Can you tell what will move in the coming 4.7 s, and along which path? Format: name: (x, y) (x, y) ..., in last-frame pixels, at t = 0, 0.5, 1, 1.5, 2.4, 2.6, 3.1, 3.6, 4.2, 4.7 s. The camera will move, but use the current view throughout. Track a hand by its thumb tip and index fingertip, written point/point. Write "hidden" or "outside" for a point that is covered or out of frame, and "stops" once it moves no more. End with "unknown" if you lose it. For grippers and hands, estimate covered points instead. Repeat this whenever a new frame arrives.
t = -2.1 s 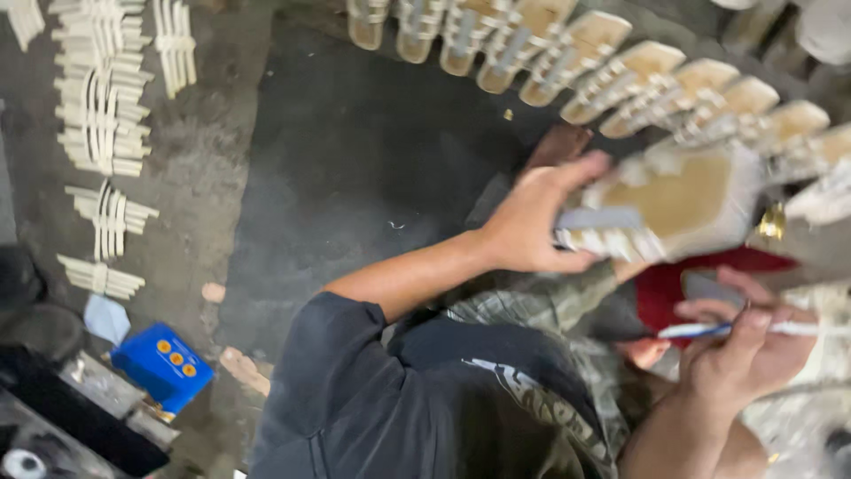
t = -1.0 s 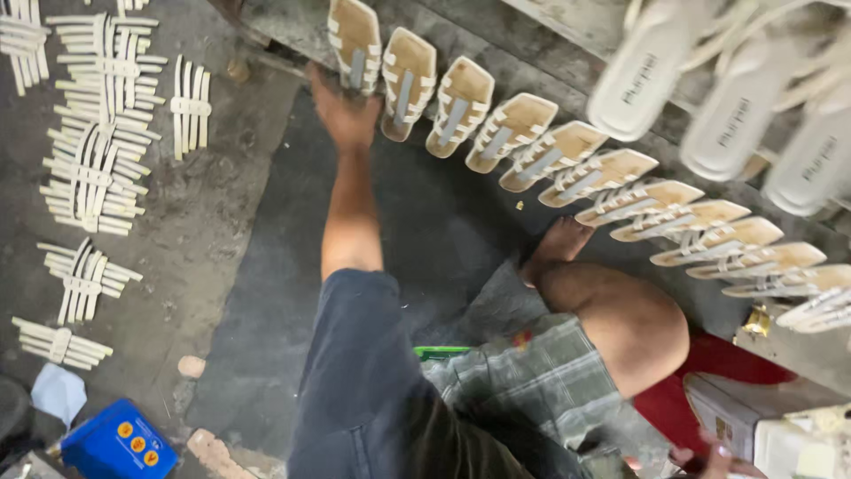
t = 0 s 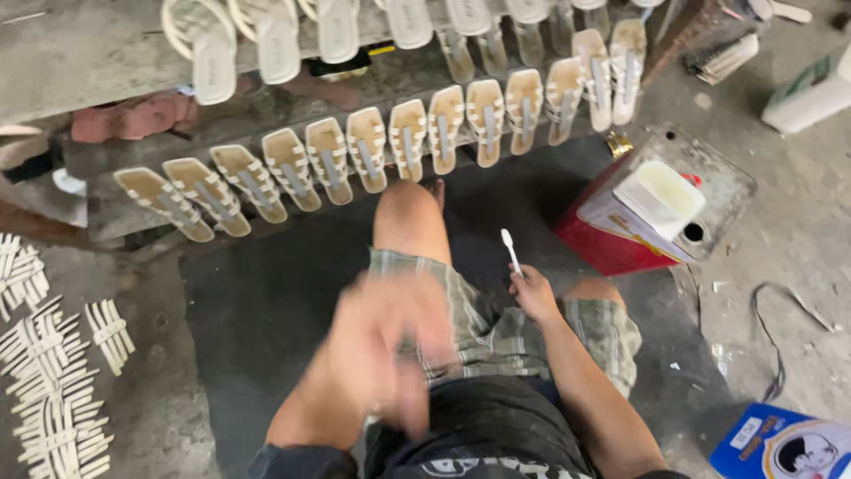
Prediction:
white strappy sandal with tan underside: hidden hidden hidden (26, 141) (489, 194) (559, 231) (492, 277) (496, 262) (527, 243) (519, 244)
white and blue toothbrush: (513, 259) (521, 263) (566, 250) (564, 242) (538, 263) (592, 295) (626, 255) (695, 209) (568, 295) (565, 285)
left hand: (436, 336)/(436, 318) outside (260, 232)/(227, 196) (65, 173)/(25, 164) (487, 293)/(464, 261) (525, 305)/(497, 258) (445, 221)/(491, 223) (503, 302)/(461, 240) (527, 300)/(517, 260) (526, 305)/(518, 269)
right hand: (506, 268)/(504, 258) (512, 275)/(511, 270) (551, 259)/(552, 263) (542, 245)/(543, 243) (506, 285)/(511, 275) (541, 306)/(545, 297) (616, 269)/(625, 258) (697, 216)/(692, 204) (571, 306)/(572, 292) (566, 290)/(571, 277)

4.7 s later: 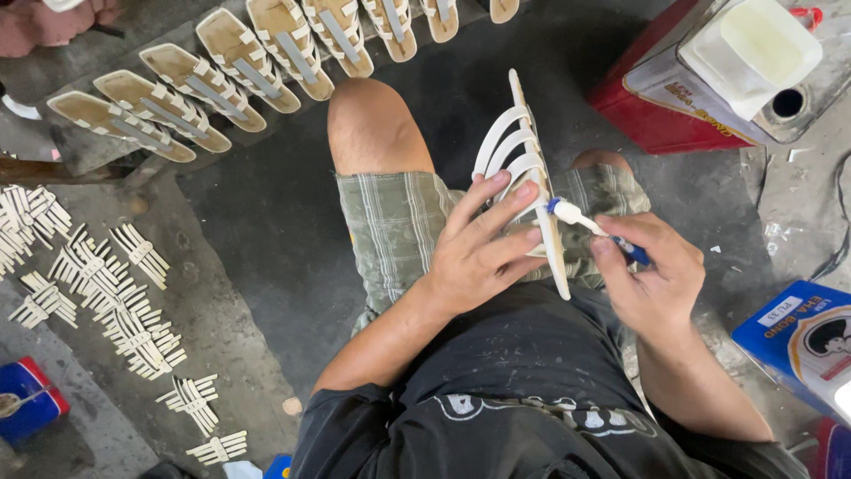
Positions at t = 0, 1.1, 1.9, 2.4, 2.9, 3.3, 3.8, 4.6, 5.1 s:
white strappy sandal with tan underside: (535, 184) (554, 227) (563, 242) (576, 283) (539, 251) (534, 261) (525, 259) (525, 260) (522, 269)
white and blue toothbrush: (598, 230) (597, 248) (617, 234) (625, 228) (642, 222) (592, 206) (603, 212) (605, 219) (581, 210)
left hand: (546, 258)/(533, 228) (556, 292)/(532, 219) (559, 299)/(541, 190) (554, 299)/(560, 190) (502, 209)/(527, 155) (502, 212)/(523, 158) (502, 206)/(520, 150) (501, 207)/(521, 156) (474, 205)/(516, 170)
right hand: (598, 235)/(607, 220) (599, 250)/(603, 238) (614, 233)/(621, 221) (624, 224)/(630, 211) (634, 227)/(641, 208) (593, 210)/(600, 197) (607, 205)/(612, 198) (610, 215)/(613, 204) (582, 211)/(587, 208)

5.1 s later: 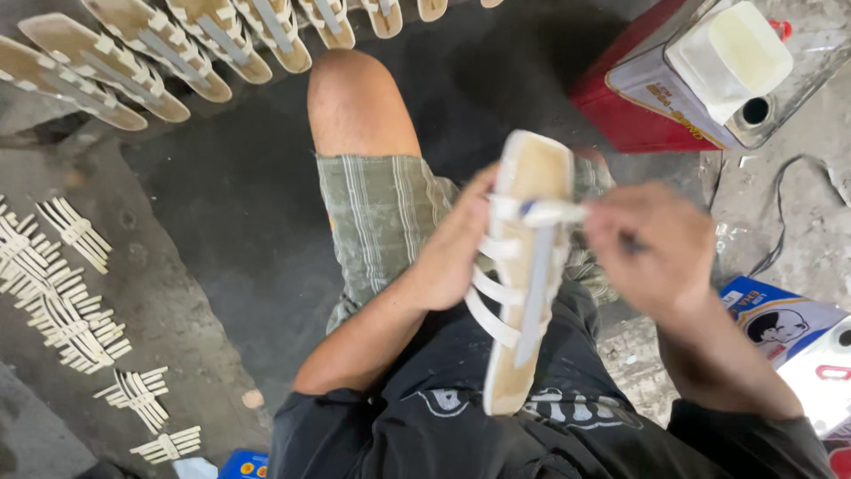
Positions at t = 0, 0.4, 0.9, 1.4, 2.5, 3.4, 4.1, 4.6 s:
white strappy sandal with tan underside: (524, 270) (484, 251) (480, 258) (502, 251) (533, 264) (494, 229) (483, 277) (485, 256)
white and blue toothbrush: (588, 214) (562, 253) (788, 94) (703, 157) (584, 232) (557, 289) (759, 111) (816, 127)
left hand: (482, 200)/(523, 167) (442, 170)/(491, 167) (453, 196)/(493, 180) (482, 199)/(484, 154) (519, 218)/(519, 161) (458, 191)/(459, 139) (460, 288)/(485, 203) (480, 246)/(464, 167)
right hand: (587, 215)/(595, 212) (577, 252)/(575, 241) (758, 81)/(756, 74) (703, 161)/(701, 151) (586, 229)/(591, 224) (557, 289)/(558, 278) (752, 103)/(748, 97) (786, 105)/(779, 102)

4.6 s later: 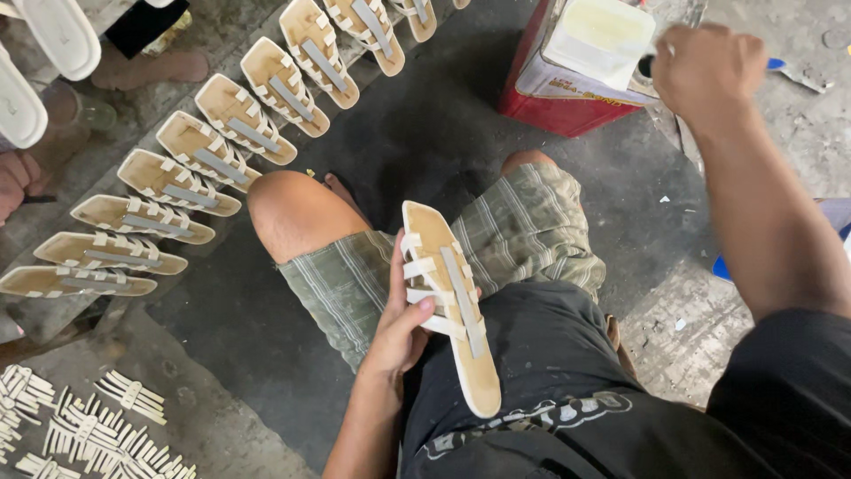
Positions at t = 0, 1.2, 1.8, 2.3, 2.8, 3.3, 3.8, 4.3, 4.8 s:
white strappy sandal with tan underside: (449, 306) (460, 274) (458, 274) (431, 262) (414, 263) (419, 257) (430, 256) (434, 248) (476, 224)
white and blue toothbrush: (711, 57) (516, 260) (530, 273) (530, 275) (539, 277) (532, 287) (545, 294) (575, 305) (603, 253)
left hand: (433, 305)/(406, 233) (459, 289)/(399, 215) (460, 291)/(399, 216) (461, 311)/(367, 239) (470, 324)/(357, 272) (442, 295)/(353, 231) (447, 287)/(369, 222) (420, 259)/(367, 209) (488, 261)/(449, 211)
right hand: (673, 51)/(668, 50) (517, 258)/(516, 251) (534, 267)/(529, 259) (530, 276)/(526, 266) (542, 277)/(540, 265) (535, 290)/(531, 279) (547, 289)/(537, 277) (557, 324)/(549, 290) (545, 241)/(561, 227)

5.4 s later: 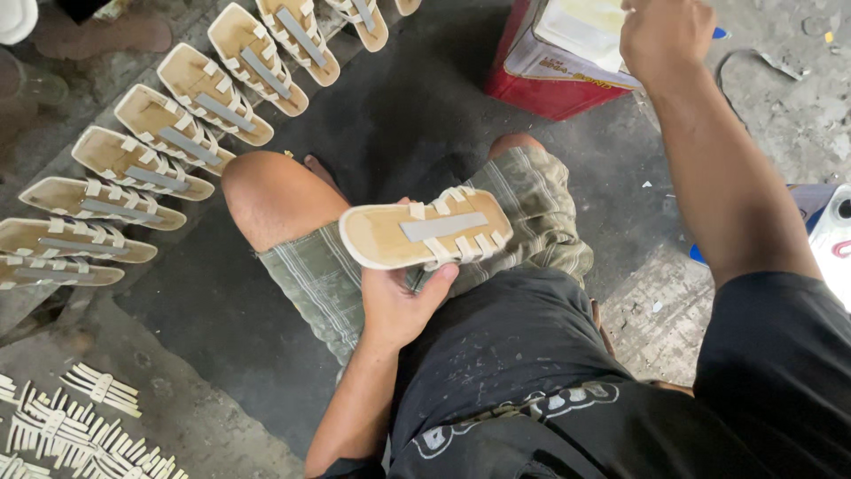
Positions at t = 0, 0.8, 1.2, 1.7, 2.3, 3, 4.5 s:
white strappy sandal with tan underside: (428, 230) (425, 211) (419, 211) (413, 201) (447, 232) (449, 265) (424, 265)
white and blue toothbrush: (658, 19) (504, 262) (494, 260) (494, 273) (488, 251) (491, 182) (496, 251)
left hand: (453, 268)/(407, 207) (446, 251)/(429, 267) (442, 246)/(427, 261) (437, 233)/(406, 222) (460, 271)/(419, 219) (443, 297)/(433, 221) (414, 279)/(396, 211)
right hand: (643, 15)/(631, 3) (509, 268)/(497, 254) (493, 262)/(490, 250) (497, 275)/(493, 263) (492, 251)/(488, 237) (492, 185)/(496, 173) (498, 247)/(497, 237)

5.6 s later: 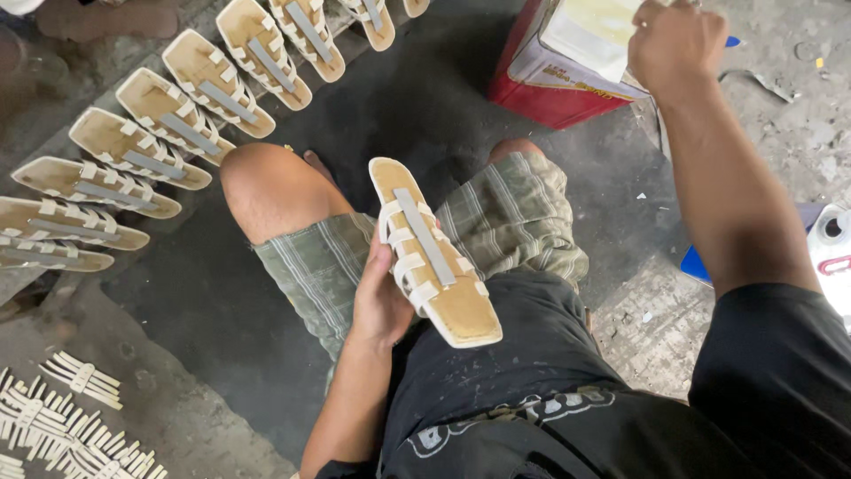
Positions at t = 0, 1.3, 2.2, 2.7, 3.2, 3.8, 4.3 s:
white strappy sandal with tan underside: (429, 253) (451, 240) (450, 242) (444, 255) (423, 248) (441, 227) (442, 228)
white and blue toothbrush: (672, 27) (518, 232) (522, 257) (651, 59) (592, 142) (515, 250) (512, 247)
left hand: (383, 248)/(401, 200) (453, 277)/(419, 191) (453, 278)/(419, 194) (387, 264)/(433, 210) (371, 268)/(410, 210) (456, 289)/(415, 194) (455, 290)/(416, 195)
right hand: (656, 31)/(642, 22) (520, 235)/(517, 226) (525, 255)/(522, 245) (629, 64)/(632, 58) unknown

